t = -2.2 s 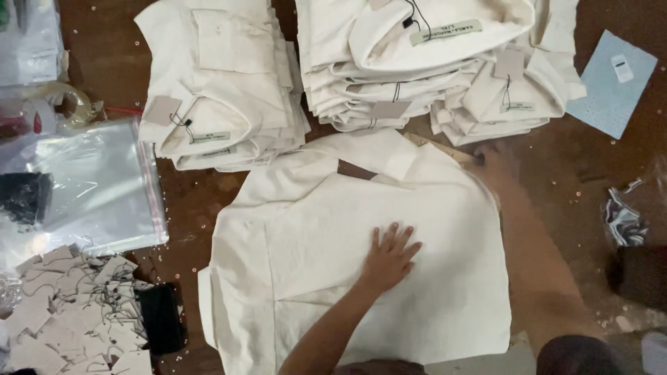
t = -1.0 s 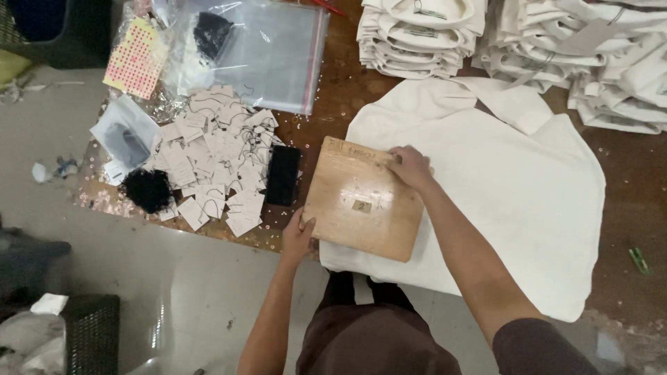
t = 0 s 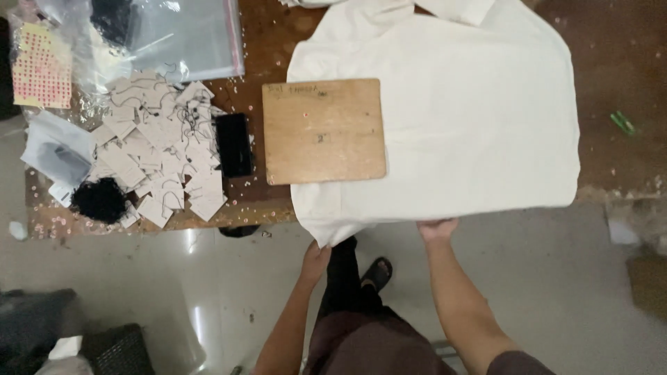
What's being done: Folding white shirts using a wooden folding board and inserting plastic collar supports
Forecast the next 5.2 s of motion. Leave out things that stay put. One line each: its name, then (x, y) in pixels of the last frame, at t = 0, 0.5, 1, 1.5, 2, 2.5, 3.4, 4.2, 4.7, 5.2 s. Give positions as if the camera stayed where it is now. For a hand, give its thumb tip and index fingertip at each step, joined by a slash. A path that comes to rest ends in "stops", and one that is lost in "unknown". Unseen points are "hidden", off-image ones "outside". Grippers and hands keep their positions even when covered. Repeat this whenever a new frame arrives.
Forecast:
white long-sleeved shirt: (438, 125) (442, 117) (445, 95) (446, 76) (453, 81) (447, 70) (438, 114) (429, 87) (424, 120) (431, 124)
left hand: (327, 242)/(327, 228) (308, 127)/(291, 104) (310, 209)/(302, 209) (325, 94)/(334, 96) (346, 143)/(342, 129) (335, 14)/(325, 5) (336, 121)/(332, 113) (322, 112)/(330, 117) (327, 137)/(317, 122) (412, 137)/(405, 120)
right hand: (467, 215)/(448, 208) (567, 152)/(585, 149) (500, 168)/(520, 160) (380, 125)/(384, 108) (571, 70)/(543, 65) outside (502, 59)/(496, 48) (458, 122)/(435, 117) (345, 86)/(342, 69) (472, 86)/(475, 68)

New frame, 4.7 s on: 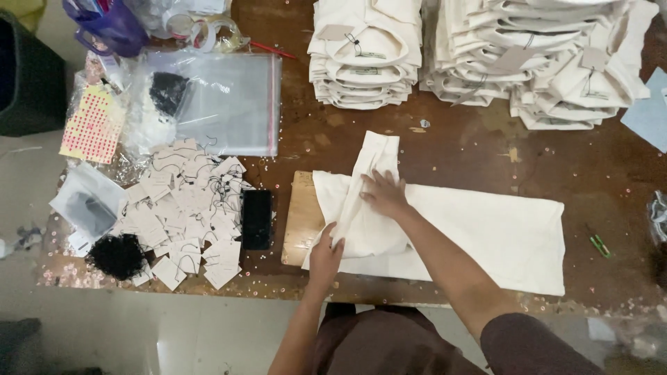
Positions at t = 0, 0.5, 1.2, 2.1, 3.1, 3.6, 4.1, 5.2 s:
white long-sleeved shirt: (427, 231) (431, 228) (417, 231) (397, 228) (349, 223) (363, 237) (374, 228) (328, 202)
wooden folding board: (300, 217) (300, 217) (300, 217) (300, 217) (298, 208) (436, 223) (425, 212) (509, 201)
left hand: (342, 241)/(335, 225) (415, 245)/(411, 228) (547, 291)/(550, 272) (504, 293)/(492, 268) (308, 264)/(308, 270) (397, 305)/(393, 294) (399, 280)/(389, 282) (237, 248)/(231, 250)
right hand: (362, 193)/(361, 175) (470, 207)/(473, 189) (544, 224)/(544, 214) (490, 233)/(483, 235) (348, 192)/(347, 179) (401, 218)/(390, 217) (424, 244)/(425, 240) (316, 250)/(315, 226)

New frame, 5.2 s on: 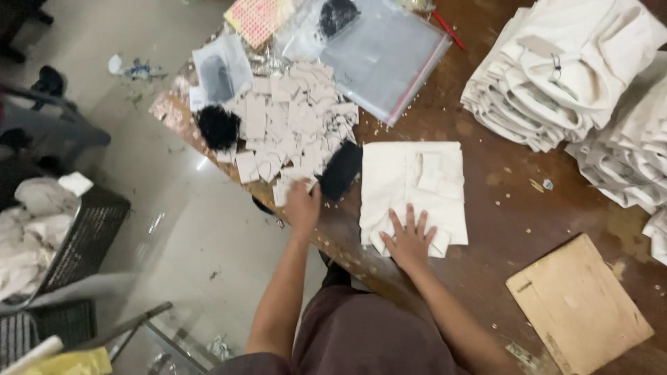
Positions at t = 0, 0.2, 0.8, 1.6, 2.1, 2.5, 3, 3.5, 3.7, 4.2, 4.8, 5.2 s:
white long-sleeved shirt: (413, 196) (410, 185) (423, 196) (439, 209) (438, 213) (443, 216) (444, 221) (447, 224) stops
beige hang tag with black string: hidden hidden (338, 131) (503, 300) (481, 330) (472, 317) hidden hidden hidden (450, 298) (445, 294) (429, 262)
left hand: (319, 185)/(312, 184) (306, 147)/(288, 146) (355, 135)/(343, 131) (433, 275)/(441, 262) (437, 277)/(445, 267) (452, 271)/(455, 269) (449, 249)/(445, 253) (456, 253)/(448, 234) (453, 254)/(450, 235) (452, 279)/(466, 257) (461, 274)/(464, 256) (432, 251)/(438, 244)
right hand: (382, 230)/(392, 209) (380, 222)/(390, 201) (398, 233)/(405, 212) (553, 305)/(556, 321) (443, 280)/(437, 276) (440, 275)/(439, 274) (437, 304)/(434, 298) (452, 304)/(450, 293) (449, 298)/(447, 287) (458, 279)/(456, 273) (455, 276)/(453, 272) (446, 295)/(450, 289)

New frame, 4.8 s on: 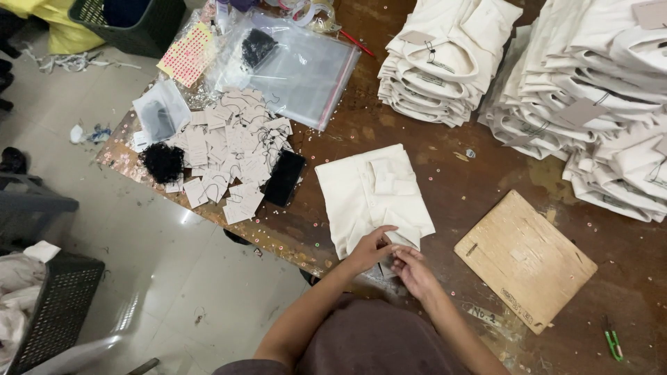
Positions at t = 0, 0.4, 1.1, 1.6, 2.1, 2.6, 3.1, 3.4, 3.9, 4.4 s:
white long-sleeved shirt: (374, 200) (373, 198) (403, 222) outside outside outside stops
beige hang tag with black string: (388, 269) (365, 241) (406, 233) outside outside stops
left hand: (395, 245)/(396, 229) (365, 229)/(370, 223) (402, 229)/(387, 223) outside/(657, 201) outside/(659, 129) (453, 296)/(444, 277) outside outside outside outside
right hand: (396, 251)/(394, 248) (393, 272)/(397, 267) (433, 217)/(441, 211) outside outside (453, 289)/(448, 273) outside outside outside outside

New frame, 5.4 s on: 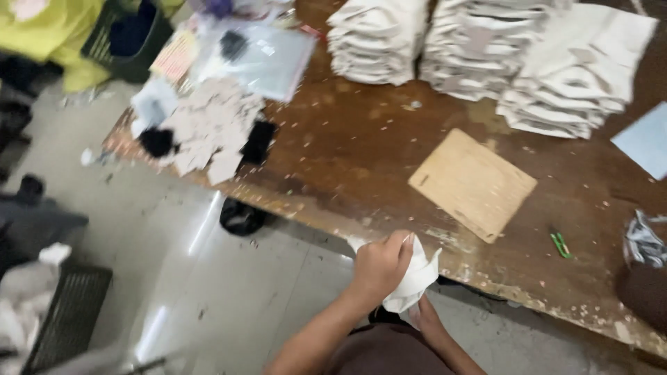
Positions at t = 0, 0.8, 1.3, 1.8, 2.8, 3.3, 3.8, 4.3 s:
wooden folding board: (472, 185) (472, 185) (472, 185) (472, 185) (509, 163) (573, 160) (403, 159) (373, 201)
white long-sleeved shirt: (409, 276) (520, 333) (478, 222) (384, 179) (400, 183) (405, 180) (380, 179) (397, 173)
left hand: (409, 242)/(406, 236) (566, 301)/(550, 302) (353, 205)/(349, 214) (284, 168)/(280, 149) (437, 192)/(445, 175) (400, 173)/(405, 159) (311, 160)/(308, 146) (309, 138)/(302, 141)
right hand: (409, 303)/(410, 279) (539, 364)/(543, 364) (508, 130)/(507, 123) (376, 159)/(376, 151) (502, 160)/(517, 162) (624, 140)/(632, 147) (446, 141)/(450, 142) (407, 181)/(411, 187)

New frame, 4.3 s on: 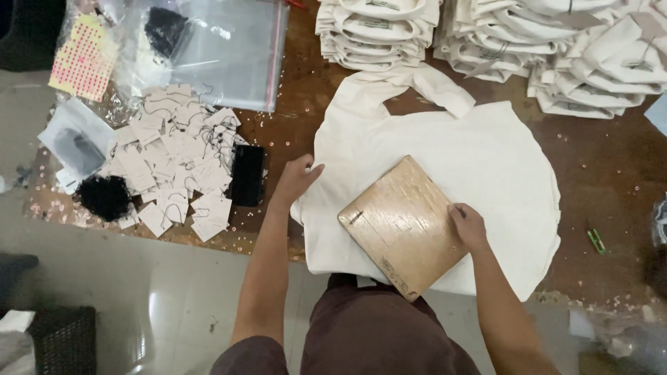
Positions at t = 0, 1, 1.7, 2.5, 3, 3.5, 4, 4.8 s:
wooden folding board: (406, 226) (476, 216) (473, 217) (469, 211) (351, 197) (362, 195) stops
white long-sleeved shirt: (432, 193) (444, 191) (444, 193) (443, 195) (450, 194) (450, 194) (451, 196) (469, 189)
left hand: (323, 168)/(313, 173) (378, 177)/(370, 160) (321, 186)/(315, 192) (361, 223)/(345, 198) (310, 218)/(296, 208) (316, 219)/(295, 212) (355, 284)/(344, 273) (330, 242)/(319, 227)
right hand: (450, 206)/(451, 207) (529, 215)/(535, 210) (525, 219)/(533, 213) (524, 201)/(524, 196) (373, 158)/(375, 146) (503, 295)/(512, 298) (496, 301)/(472, 280) (510, 268)/(521, 257)

